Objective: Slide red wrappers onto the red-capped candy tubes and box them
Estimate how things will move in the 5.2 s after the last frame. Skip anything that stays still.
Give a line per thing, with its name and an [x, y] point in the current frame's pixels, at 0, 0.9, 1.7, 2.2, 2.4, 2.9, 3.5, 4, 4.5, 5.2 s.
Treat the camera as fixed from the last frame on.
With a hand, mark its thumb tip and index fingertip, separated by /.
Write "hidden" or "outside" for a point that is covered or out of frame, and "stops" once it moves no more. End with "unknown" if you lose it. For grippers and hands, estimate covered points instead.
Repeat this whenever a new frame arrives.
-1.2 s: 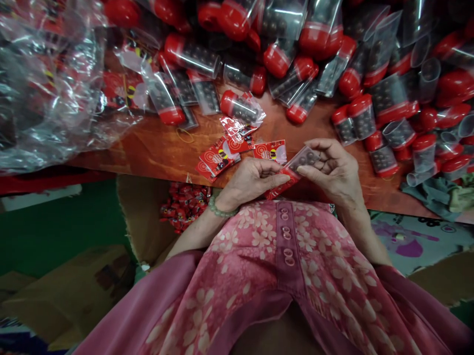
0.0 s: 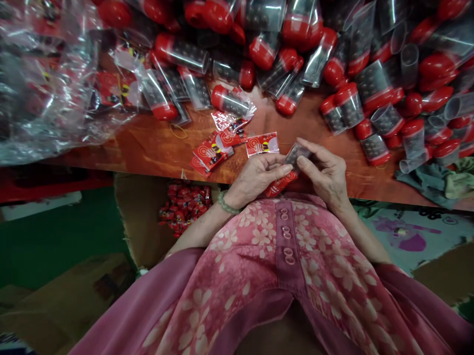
red-capped clear candy tube: [292, 161] [278, 165] [250, 183] hidden hidden hidden hidden hidden hidden hidden
red printed wrapper sleeve: [281, 182] [274, 178] [249, 190] hidden hidden hidden hidden hidden hidden hidden
red-capped clear candy tube: [291, 95] [291, 95] [291, 95] [291, 95] [291, 95] [291, 95] [291, 95] [291, 93] [291, 107] [291, 137]
red printed wrapper sleeve: [262, 145] [262, 145] [262, 145] [261, 148] [263, 142] [269, 138] [267, 143] [268, 144] [267, 158] [262, 163]
left hand: [298, 169]/[296, 168] [287, 163]/[288, 155] [260, 176]/[260, 158] [183, 201]/[176, 190] [264, 169]/[265, 153] [265, 153]/[272, 144] [275, 156]/[271, 156] [271, 151]/[270, 157] [280, 167]/[272, 165] [278, 167]/[271, 165]
right hand: [296, 160]/[292, 141] [277, 177]/[278, 148] [253, 189]/[244, 173] [268, 152]/[265, 151] [268, 155]/[263, 150] [275, 147]/[267, 147] [277, 106]/[288, 83] [278, 101]/[295, 82] unknown

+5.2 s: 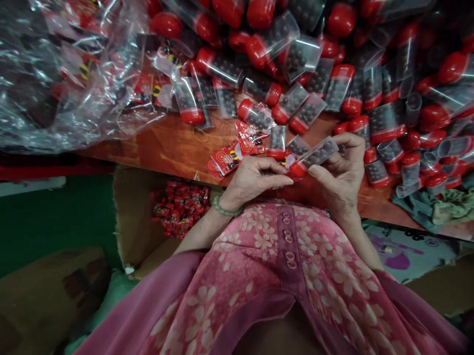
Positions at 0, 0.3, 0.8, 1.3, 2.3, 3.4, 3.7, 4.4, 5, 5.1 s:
red-capped clear candy tube: [314, 158] [313, 160] [308, 160] [303, 158] [301, 165] [296, 192] [296, 188] [294, 187] [293, 183] [290, 182]
red printed wrapper sleeve: [280, 176] [282, 176] [290, 172] [287, 173] [287, 186] [283, 205] [284, 202] [281, 194] [281, 185] [279, 185]
left hand: [296, 182]/[287, 178] [295, 178]/[288, 176] [299, 177]/[293, 178] [300, 178]/[299, 175] [308, 180]/[301, 178] [296, 199]/[292, 207] [290, 197]/[295, 192] [292, 198]/[293, 195] [297, 193]/[299, 169] [296, 195]/[299, 168]
right hand: [309, 171]/[331, 144] [306, 172]/[328, 149] [302, 174]/[317, 151] [300, 166]/[317, 148] [302, 169]/[313, 162] [299, 196]/[307, 183] [299, 191]/[308, 175] [296, 192]/[298, 178] [294, 187]/[295, 178] [294, 186]/[294, 177]

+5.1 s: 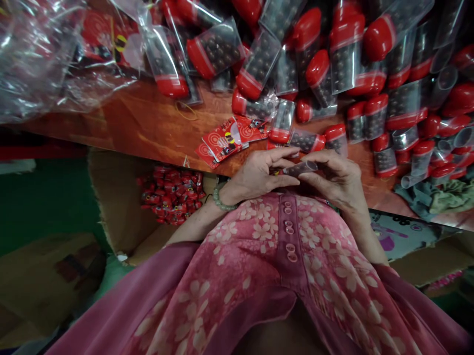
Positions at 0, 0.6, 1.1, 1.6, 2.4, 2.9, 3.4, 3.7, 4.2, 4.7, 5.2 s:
red-capped clear candy tube: [295, 171] [298, 163] [293, 163] [293, 160] [294, 153] [292, 154] [293, 153] [294, 152] [293, 160] [294, 167] [295, 170]
red printed wrapper sleeve: [281, 174] [286, 170] [284, 167] [285, 165] [290, 155] [288, 156] [289, 155] [291, 155] [291, 161] [291, 170] [292, 175]
left hand: [302, 186]/[304, 155] [297, 164]/[293, 176] [293, 171]/[296, 170] [292, 165]/[296, 165] [299, 163]/[295, 155] [298, 164]/[295, 158] [296, 163]/[295, 157] [295, 163]/[297, 159] [293, 170]/[293, 166] [296, 171]/[299, 172] [301, 165]/[293, 177]
right hand: [299, 175]/[299, 165] [297, 171]/[300, 160] [294, 167]/[298, 154] [291, 166]/[297, 149] [301, 160]/[302, 162] [300, 163]/[299, 158] [302, 161]/[302, 157] [310, 155]/[310, 154] [309, 160]/[308, 153] [300, 164]/[299, 155] [303, 167]/[306, 156]

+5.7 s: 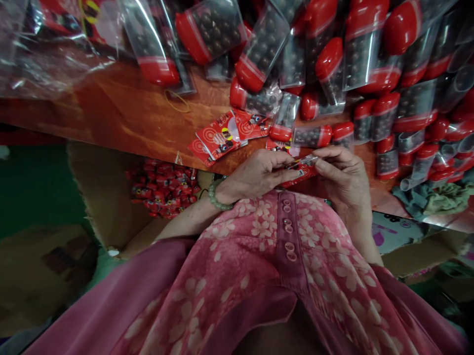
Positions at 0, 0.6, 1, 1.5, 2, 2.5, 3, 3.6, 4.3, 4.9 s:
red-capped clear candy tube: [300, 169] [300, 171] [299, 183] [301, 191] [300, 185] [291, 182] [256, 179] [250, 174] hidden hidden
red printed wrapper sleeve: [298, 173] [298, 175] [298, 184] [301, 191] [298, 185] [290, 182] [256, 179] [248, 174] hidden hidden
left hand: [301, 174]/[289, 181] [301, 173]/[293, 181] [303, 186]/[288, 192] [311, 199]/[294, 202] [306, 196]/[301, 191] [303, 197]/[295, 188] [262, 185]/[266, 172] [261, 191]/[260, 175] unknown
right hand: [311, 163]/[315, 154] [311, 161]/[315, 154] [311, 175]/[315, 168] [313, 178]/[315, 174] [306, 182]/[308, 174] [304, 172]/[303, 176] [262, 212]/[261, 163] [257, 193]/[244, 174] [287, 157]/[285, 147] [289, 159]/[283, 159]

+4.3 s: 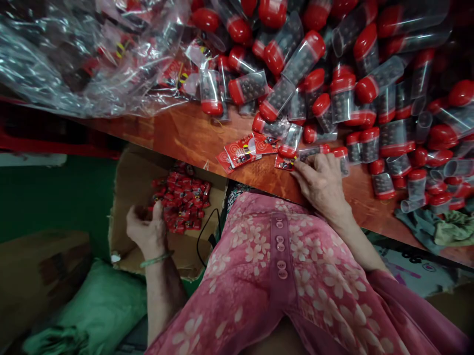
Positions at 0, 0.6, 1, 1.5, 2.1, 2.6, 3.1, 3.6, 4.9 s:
red-capped clear candy tube: [313, 151] [313, 151] [309, 155] [322, 148] [349, 168] [356, 169] [330, 174] [340, 167] [317, 169]
red printed wrapper sleeve: [286, 163] [293, 159] [290, 168] [294, 164] [297, 163] [304, 168] [298, 172] [301, 177] [298, 177]
right hand: [293, 171]/[292, 164] [295, 172]/[290, 173] [317, 162]/[303, 148] [323, 154]/[313, 133] [342, 171]/[356, 151] [356, 176]/[365, 161] [329, 183]/[338, 169] [336, 173]/[349, 158] [317, 173]/[320, 154]

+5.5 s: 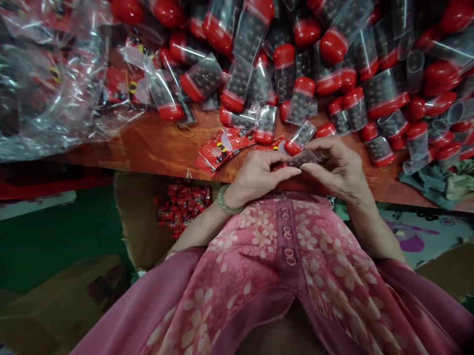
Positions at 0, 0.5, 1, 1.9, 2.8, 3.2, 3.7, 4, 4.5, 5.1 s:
red-capped clear candy tube: [299, 162] [298, 168] [294, 168] [299, 163] [299, 147] [273, 132] [272, 129] [276, 130] [275, 126] [282, 122]
red printed wrapper sleeve: [281, 171] [281, 182] [281, 183] [284, 181] [279, 148] [249, 126] [248, 119] [251, 116] [251, 108] [261, 109]
left hand: [301, 170]/[298, 170] [297, 178]/[292, 180] [302, 171]/[292, 176] [304, 171]/[302, 183] [272, 159]/[281, 134] [266, 118]/[273, 122] [269, 115]/[274, 123] [270, 111]/[275, 119] [267, 108]/[273, 117] [275, 109]/[286, 112]
right hand: [301, 168]/[303, 149] [300, 173]/[304, 153] [298, 170]/[301, 153] [301, 162]/[302, 145] [308, 148]/[319, 140] [281, 140]/[284, 130] [277, 145]/[288, 132] [279, 143]/[291, 132] [278, 142]/[289, 134] [285, 138]/[294, 135]

